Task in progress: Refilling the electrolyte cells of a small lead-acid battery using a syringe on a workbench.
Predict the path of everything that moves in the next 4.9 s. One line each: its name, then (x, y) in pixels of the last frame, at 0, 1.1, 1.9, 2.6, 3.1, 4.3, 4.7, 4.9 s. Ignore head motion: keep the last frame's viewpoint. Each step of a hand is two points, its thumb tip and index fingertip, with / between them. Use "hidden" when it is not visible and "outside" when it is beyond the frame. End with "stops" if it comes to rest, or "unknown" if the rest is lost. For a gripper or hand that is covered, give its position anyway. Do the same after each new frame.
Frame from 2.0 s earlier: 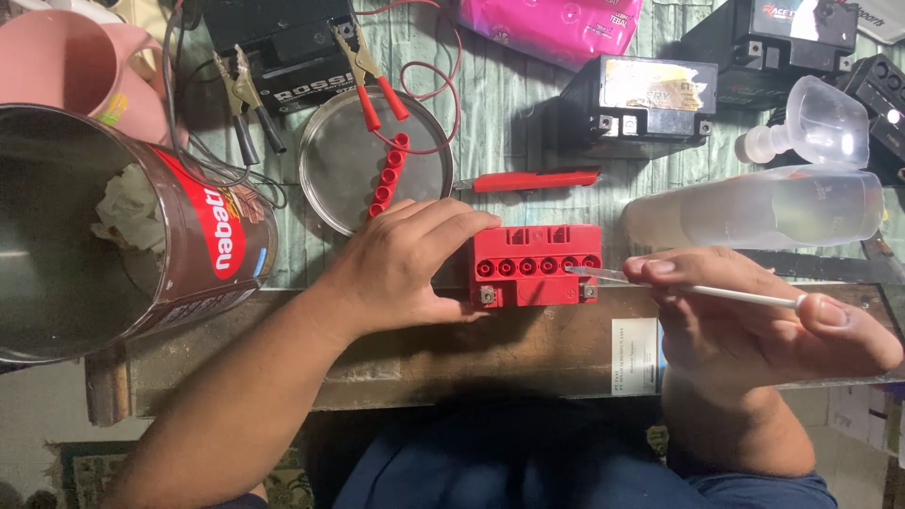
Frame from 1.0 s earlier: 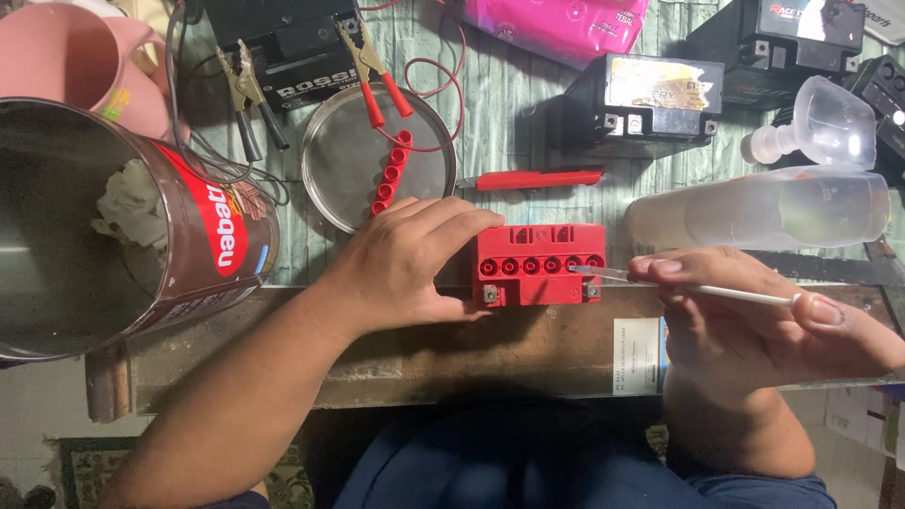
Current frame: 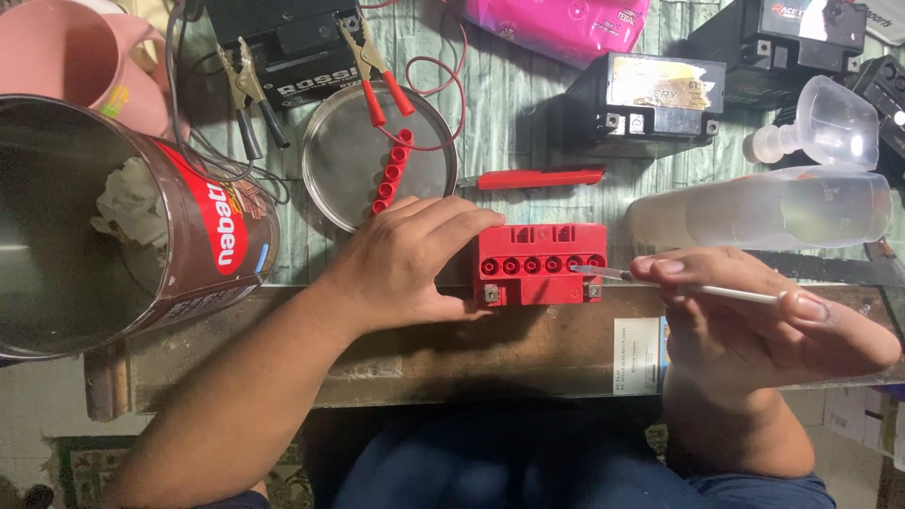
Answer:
thin syringe with white plunger: (674, 284) (671, 281) (667, 281) (663, 281) (662, 281) (663, 282) (739, 286) (873, 285)
right hand: (674, 285)/(722, 287) (683, 294)/(779, 308) (674, 296)/(769, 301) (675, 295)/(743, 289) (677, 296)/(734, 292) (689, 293)/(734, 294) (805, 306)/(846, 307) outside/(891, 281)

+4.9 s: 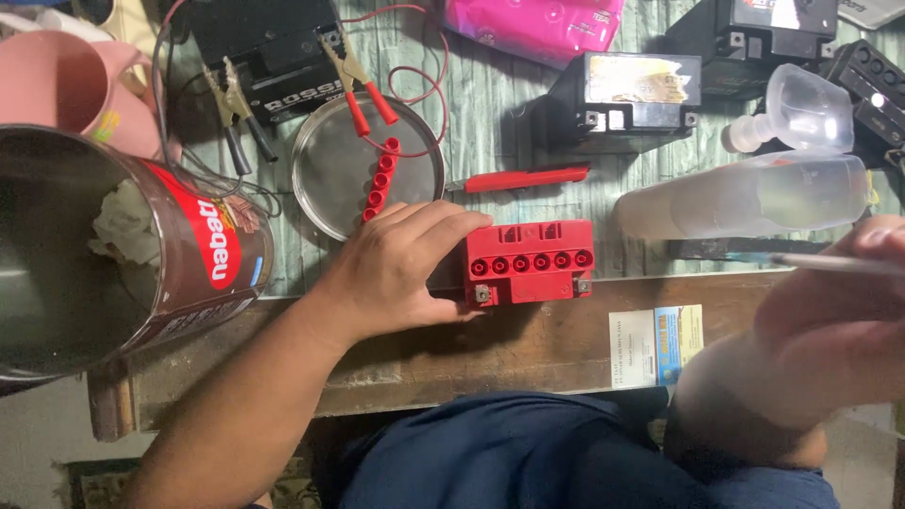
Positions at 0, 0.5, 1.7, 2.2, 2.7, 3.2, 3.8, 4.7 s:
thin syringe with white plunger: (854, 264) hidden (875, 154) outside outside outside outside (901, 155)
left hand: (484, 303)/(484, 221) (502, 329)/(504, 221) (890, 185)/outside outside outside outside outside outside

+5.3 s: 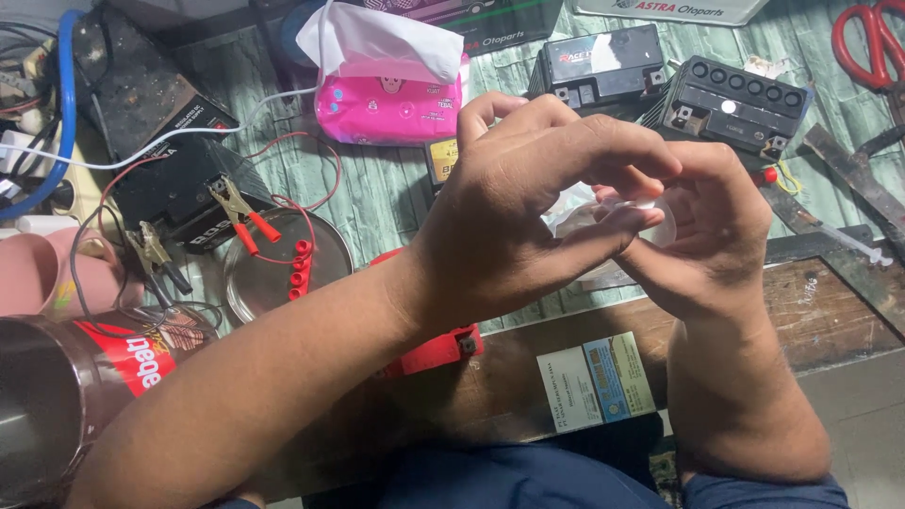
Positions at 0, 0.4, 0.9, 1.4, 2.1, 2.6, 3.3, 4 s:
thin syringe with white plunger: (625, 206) (624, 204) (623, 205) (627, 205) (640, 197) (662, 188) (631, 202) (544, 282)
left hand: (660, 217)/(659, 180) (663, 213)/(661, 174) (670, 208)/(665, 168) (679, 210)/(674, 166) (685, 200)/(685, 149) (707, 193)/(706, 146) (668, 212)/(675, 145) (516, 318)/(530, 300)
right hand: (601, 224)/(648, 171) (603, 230)/(652, 167) (606, 238)/(662, 158) (604, 233)/(651, 169) (603, 233)/(644, 171) (602, 239)/(637, 176) (601, 230)/(656, 168) (553, 280)/(630, 237)

